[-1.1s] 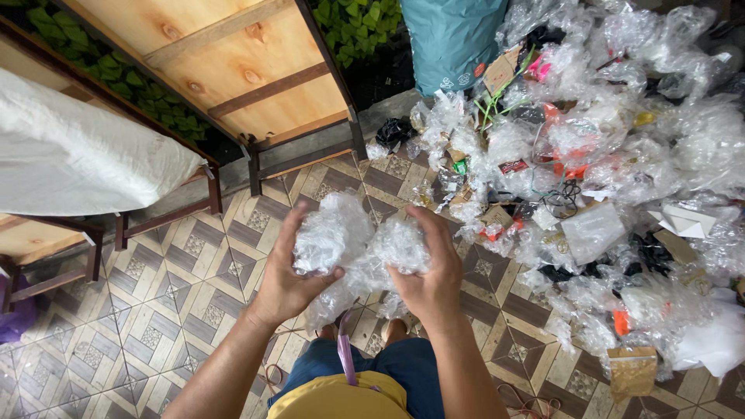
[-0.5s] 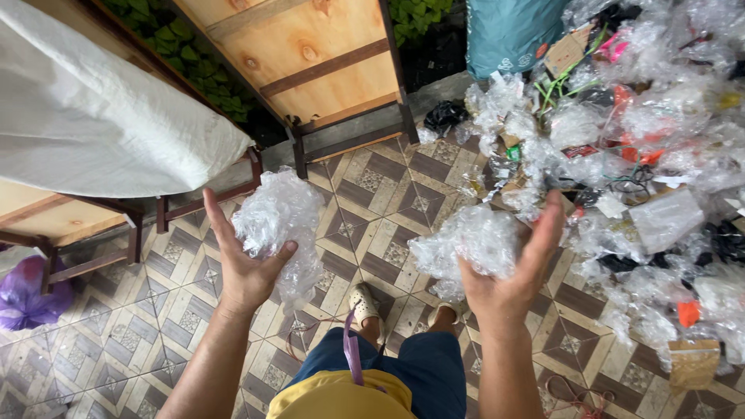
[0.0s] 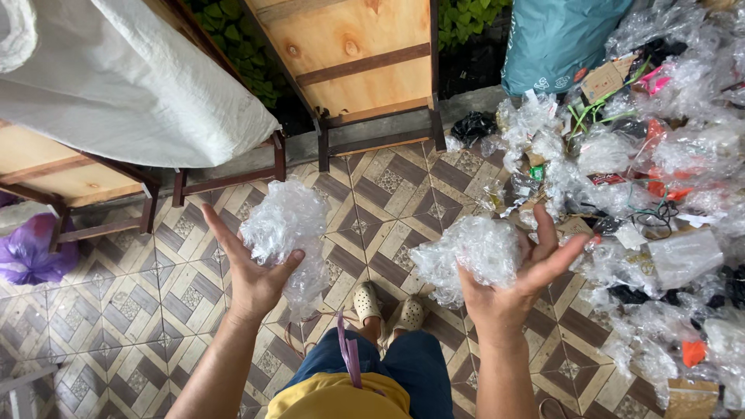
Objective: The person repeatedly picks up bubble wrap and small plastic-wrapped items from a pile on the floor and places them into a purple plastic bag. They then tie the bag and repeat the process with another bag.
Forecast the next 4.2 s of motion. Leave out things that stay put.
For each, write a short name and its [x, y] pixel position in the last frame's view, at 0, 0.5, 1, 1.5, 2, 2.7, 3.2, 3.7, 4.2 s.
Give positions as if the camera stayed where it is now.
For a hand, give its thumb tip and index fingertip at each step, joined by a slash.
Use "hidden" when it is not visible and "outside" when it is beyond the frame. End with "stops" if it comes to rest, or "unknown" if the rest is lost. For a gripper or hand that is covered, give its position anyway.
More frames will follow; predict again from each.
crumpled clear bubble wrap, elongated wad: [286, 236] [268, 247] [164, 250] [68, 237] [20, 206] outside outside outside outside
crumpled clear bubble wrap, rounder wad: [468, 256] [436, 255] [289, 249] [184, 214] [104, 139] outside outside outside outside
left hand: [298, 250]/[205, 206] [285, 267]/[220, 221] [182, 274]/[99, 226] [86, 259]/outside [46, 224]/outside outside outside outside outside
right hand: [457, 249]/[572, 234] [430, 250]/[505, 220] [307, 245]/[330, 204] [208, 217]/[239, 164] [140, 152]/[139, 82] [5, 126]/outside outside outside outside

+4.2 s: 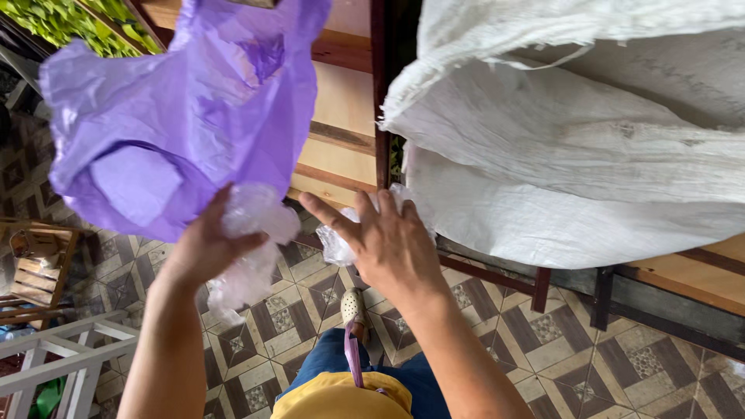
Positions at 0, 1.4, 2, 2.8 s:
crumpled clear bubble wrap, elongated wad: [250, 239] [247, 174] stops
crumpled clear bubble wrap, rounder wad: [361, 227] [309, 263] [292, 101] [276, 76]
large open purple plastic bag: [192, 126] [271, 135] [324, 150] [283, 145]
left hand: [263, 240]/[227, 181] [296, 223]/[289, 190] [291, 242]/[286, 215] [255, 239]/[252, 218]
right hand: [363, 224]/[308, 193] [297, 246]/[297, 176] [283, 150]/[302, 88] [276, 195]/[269, 166]

